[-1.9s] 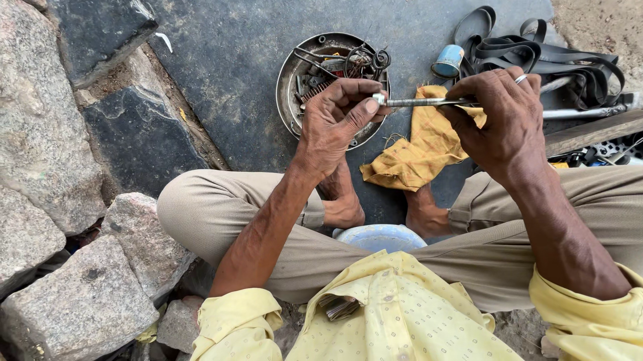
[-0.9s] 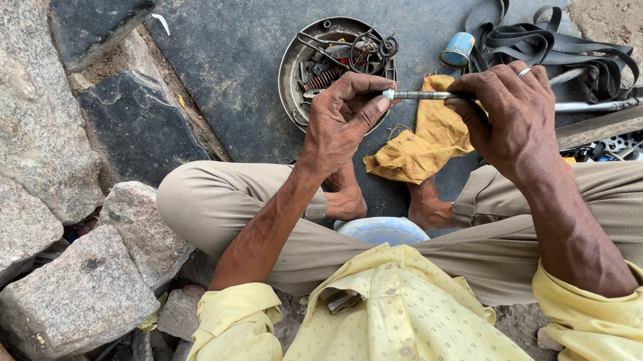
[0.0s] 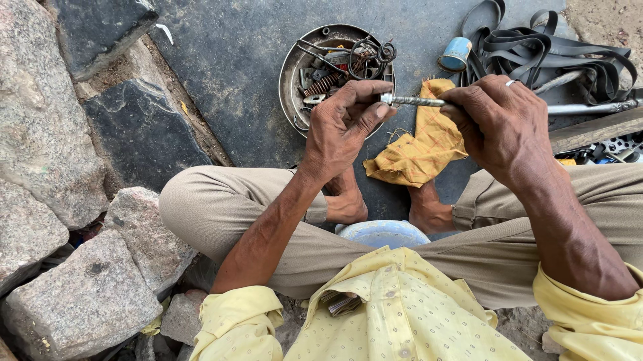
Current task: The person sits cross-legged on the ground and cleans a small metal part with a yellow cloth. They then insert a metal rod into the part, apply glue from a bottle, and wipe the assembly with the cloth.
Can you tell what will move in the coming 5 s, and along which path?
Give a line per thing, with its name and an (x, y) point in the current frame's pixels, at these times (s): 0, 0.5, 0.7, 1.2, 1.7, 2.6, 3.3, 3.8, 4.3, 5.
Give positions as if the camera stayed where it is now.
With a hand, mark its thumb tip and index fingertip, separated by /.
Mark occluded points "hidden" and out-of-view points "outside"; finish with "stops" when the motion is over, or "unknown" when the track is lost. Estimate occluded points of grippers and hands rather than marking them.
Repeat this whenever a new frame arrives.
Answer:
metal axle rod with end nuts: (432, 102) (431, 106) (431, 105) (431, 103) (431, 102) (436, 102) (434, 102) (419, 100) (418, 102) (355, 106)
left hand: (383, 110)/(386, 90) (385, 111)/(388, 94) (386, 114)/(390, 95) (382, 114)/(386, 98) (385, 109)/(390, 91) (389, 109)/(394, 92) (388, 108)/(392, 92) (382, 90)/(369, 117) (388, 95)/(381, 99) (375, 112)/(376, 102)
right hand: (442, 110)/(453, 103) (441, 121)/(448, 98) (441, 115)/(450, 102) (438, 115)/(451, 98) (441, 110)/(450, 97) (445, 107)/(454, 99) (439, 111)/(448, 98) (427, 109)/(441, 95) (426, 110)/(443, 107) (432, 99)/(434, 88)

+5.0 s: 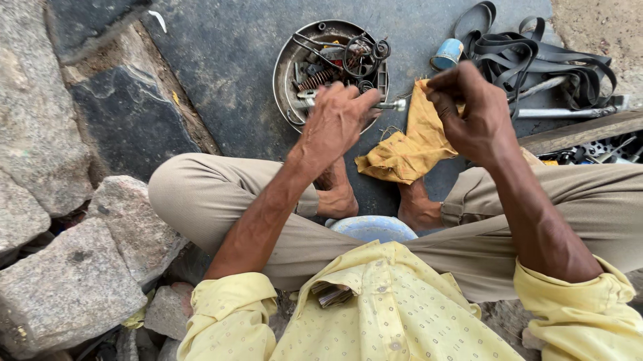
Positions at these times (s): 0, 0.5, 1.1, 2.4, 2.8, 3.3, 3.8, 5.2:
metal axle rod with end nuts: (354, 103) (352, 101) (352, 101) (355, 100) (356, 99) (349, 96) (365, 90) (361, 93)
left hand: (373, 111)/(374, 101) (379, 112)/(381, 101) (381, 111)/(381, 103) (390, 112)/(389, 100) (384, 109)/(383, 100) (385, 108)/(385, 98) (381, 90)/(386, 80) (358, 100)/(347, 93)
right hand: (430, 98)/(432, 88) (419, 82)/(405, 71) (406, 96)/(405, 69) (420, 85)/(403, 75) (412, 94)/(405, 80) (411, 91)/(407, 71) (396, 89)/(406, 55) (385, 106)/(388, 91)

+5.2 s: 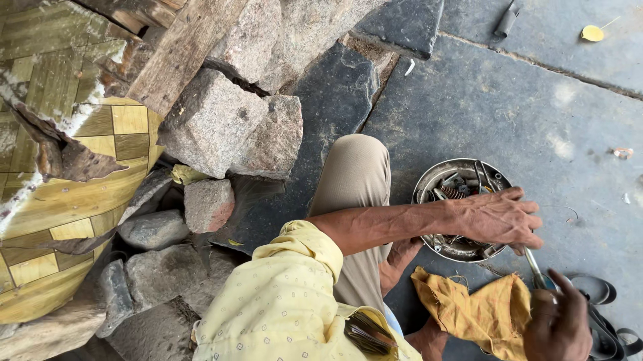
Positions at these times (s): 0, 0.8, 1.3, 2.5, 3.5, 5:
metal axle rod with end nuts: (528, 257) (528, 255) (536, 242) (535, 206) (539, 171) (576, 200)
left hand: (519, 257)/(515, 244) (538, 169)/(539, 201) (537, 158)/(540, 191) (548, 124)/(544, 161) (559, 93)/(543, 100) (597, 176)/(587, 169)
right hand: (539, 283)/(549, 278) (525, 267)/(529, 280) (535, 265)/(530, 275) (548, 249)/(522, 250) (575, 240)/(533, 235) outside

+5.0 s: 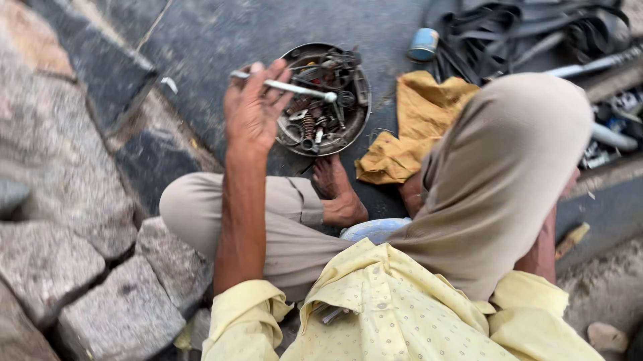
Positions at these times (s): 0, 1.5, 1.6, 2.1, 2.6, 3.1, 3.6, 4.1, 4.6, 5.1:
left hand: (258, 68)/(254, 68) (258, 100)/(270, 87) (258, 99)/(270, 87) (257, 101)/(270, 85) (257, 102)/(269, 86) (260, 104)/(272, 88) (258, 103)/(271, 86) (258, 102)/(270, 85) (252, 98)/(270, 87) (252, 97)/(271, 87)
right hand: (517, 142)/(535, 156) (348, 101)/(351, 70) (348, 102)/(351, 71) (348, 102)/(351, 72) (348, 106)/(352, 75) (344, 104)/(345, 76) (345, 102)/(345, 76) (345, 101)/(347, 74) (344, 101)/(347, 77) (342, 107)/(343, 81)

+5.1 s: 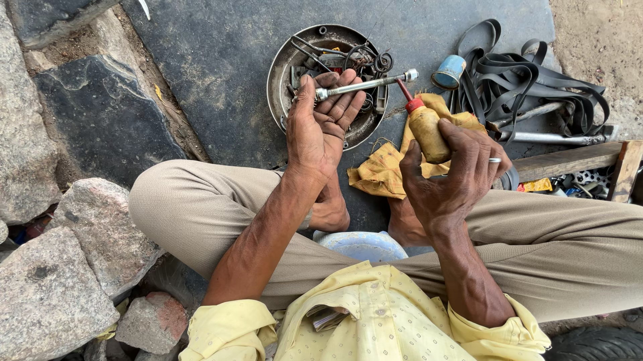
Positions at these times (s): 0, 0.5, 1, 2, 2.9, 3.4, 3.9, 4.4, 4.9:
metal axle rod with end nuts: (366, 85) (367, 86) (365, 84) (367, 84) (392, 84) (393, 86) stops
yellowish squeeze bottle with red nozzle: (428, 131) (435, 131) (434, 132) (430, 134) (465, 128) (458, 127) (457, 127) (461, 126) (462, 125)
left hand: (304, 82)/(332, 81) (304, 83)/(332, 80) (302, 83)/(331, 80) (305, 79)/(334, 78) (347, 115)/(347, 92) (348, 118)/(348, 95) stops
right hand: (417, 146)/(444, 127) (424, 142)/(450, 124) (424, 144)/(450, 126) (422, 143)/(447, 127) (450, 140)/(487, 122) (446, 140)/(472, 124) (446, 141)/(471, 126) (448, 142)/(474, 125) (450, 139)/(475, 122)

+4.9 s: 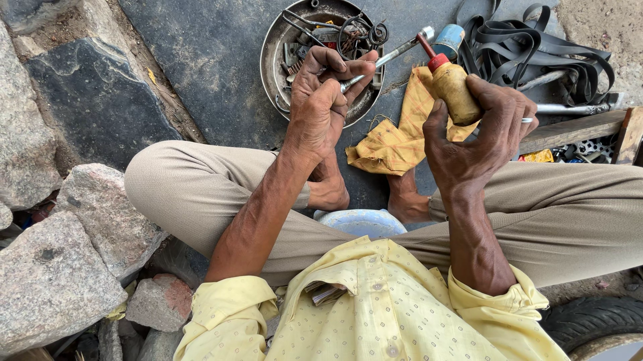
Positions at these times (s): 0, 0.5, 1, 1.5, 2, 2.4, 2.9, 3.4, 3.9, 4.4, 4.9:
metal axle rod with end nuts: (386, 59) (382, 54) (364, 49) (378, 50) (385, 47) (389, 54) stops
yellowish squeeze bottle with red nozzle: (455, 92) (447, 96) (476, 79) (497, 83) (488, 88) (467, 86) (460, 81) (458, 80) (465, 84) (469, 81) (481, 79)
left hand: (340, 95)/(339, 70) (339, 91)/(337, 64) (333, 68)/(343, 38) (348, 67)/(361, 52) (366, 78)/(381, 83) (369, 82)/(387, 91) (370, 82)/(388, 92) stops
right hand: (444, 109)/(468, 88) (436, 110)/(463, 94) (472, 88)/(491, 71) (495, 96)/(513, 75) (478, 97)/(513, 78) (456, 100)/(486, 83) (451, 97)/(480, 79) (446, 96)/(477, 73) (454, 96)/(484, 77) (456, 94)/(486, 79) (473, 87)/(506, 68)

